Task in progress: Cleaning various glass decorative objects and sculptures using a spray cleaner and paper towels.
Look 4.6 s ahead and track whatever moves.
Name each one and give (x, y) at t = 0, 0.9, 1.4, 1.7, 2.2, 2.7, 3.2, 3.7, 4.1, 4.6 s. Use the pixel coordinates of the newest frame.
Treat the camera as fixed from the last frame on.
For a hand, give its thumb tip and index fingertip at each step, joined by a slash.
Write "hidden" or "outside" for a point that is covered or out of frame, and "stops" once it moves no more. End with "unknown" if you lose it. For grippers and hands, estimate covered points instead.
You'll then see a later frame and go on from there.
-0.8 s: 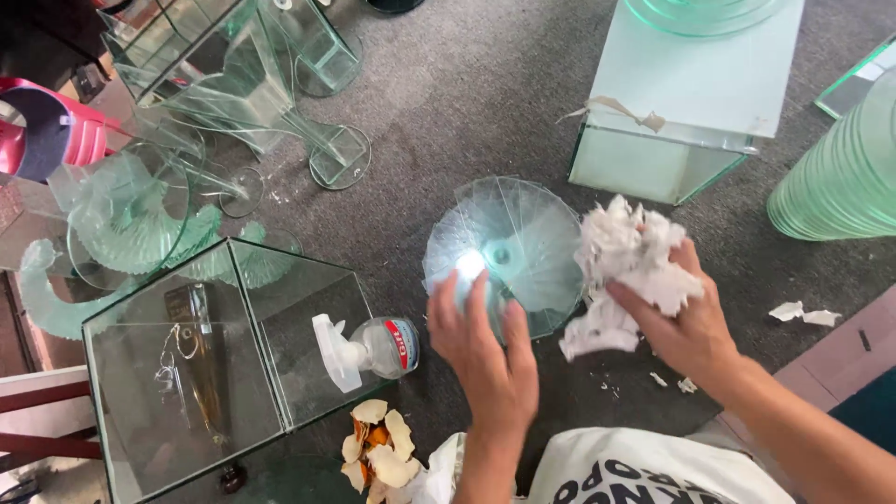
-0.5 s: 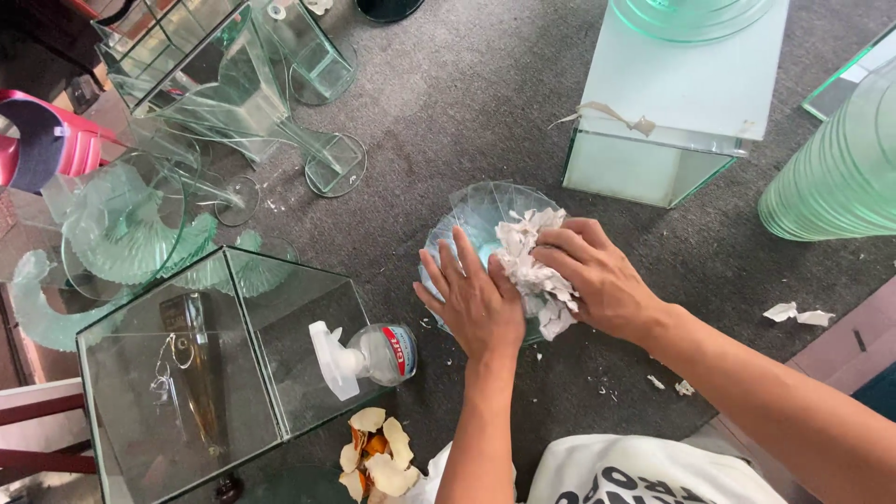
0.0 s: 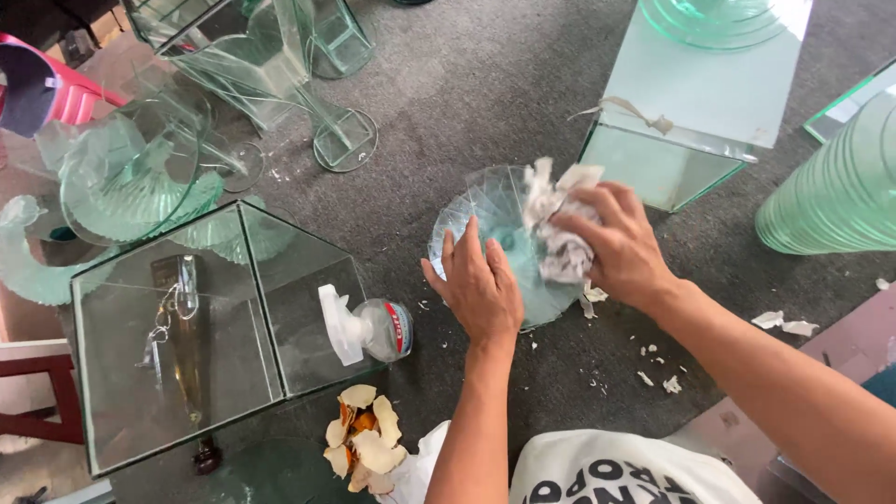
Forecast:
round spiral sculpture of stacked glass plates: (504, 248) (502, 247) (513, 250) (513, 249) (514, 253) (515, 255) (516, 252) (507, 262) (516, 283) (515, 291)
crumpled, shredded paper towel wad: (563, 224) (568, 241) (629, 266) (593, 290) (597, 256) (520, 193) (655, 233) (592, 239) (625, 339) (640, 282)
left hand: (491, 244)/(474, 220) (496, 245)/(475, 218) (547, 260)/(467, 220) (543, 271)/(475, 222) (542, 279)/(477, 223) (542, 271)/(476, 223) (519, 303)/(447, 308) (504, 306)/(499, 320) (446, 292)/(448, 307) (445, 256)/(399, 273)
right hand: (564, 254)/(555, 222) (588, 272)/(574, 231) (654, 296)/(649, 250) (614, 326)/(591, 316) (590, 270)/(602, 211) (540, 176)/(526, 155) (666, 221)/(648, 212) (544, 209)/(567, 223) (584, 319)/(574, 327) (666, 299)/(650, 269)

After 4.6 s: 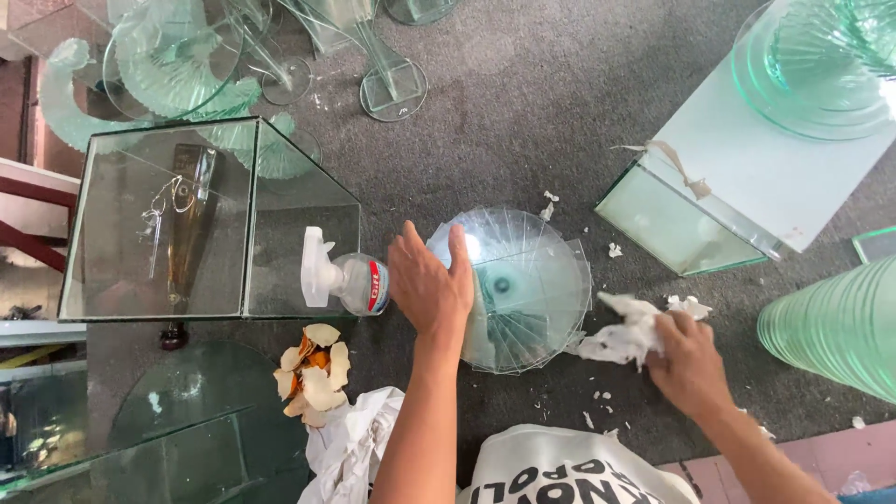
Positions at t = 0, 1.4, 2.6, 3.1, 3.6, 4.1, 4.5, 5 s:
round spiral sculpture of stacked glass plates: (507, 290) (498, 291) (523, 285) (543, 283) (546, 276) (553, 277) (561, 278) (564, 272)
crumpled, shredded paper towel wad: (637, 329) (551, 221) (601, 306) (610, 303) (595, 367) (570, 358) (639, 308) (618, 316)
left hand: (455, 228)/(406, 225) (452, 232)/(432, 234) (556, 319)/(533, 236) (563, 301)/(537, 240) (569, 299)/(539, 234) (575, 316)/(546, 234) (530, 363)/(583, 269) (523, 344)/(581, 235)
right hand: (654, 356)/(653, 321) (568, 229)/(550, 231) (602, 319)/(598, 323) (597, 321)/(598, 295) (597, 384)/(619, 359) (567, 382)/(563, 367) (590, 348)/(618, 303) (603, 355)/(609, 339)

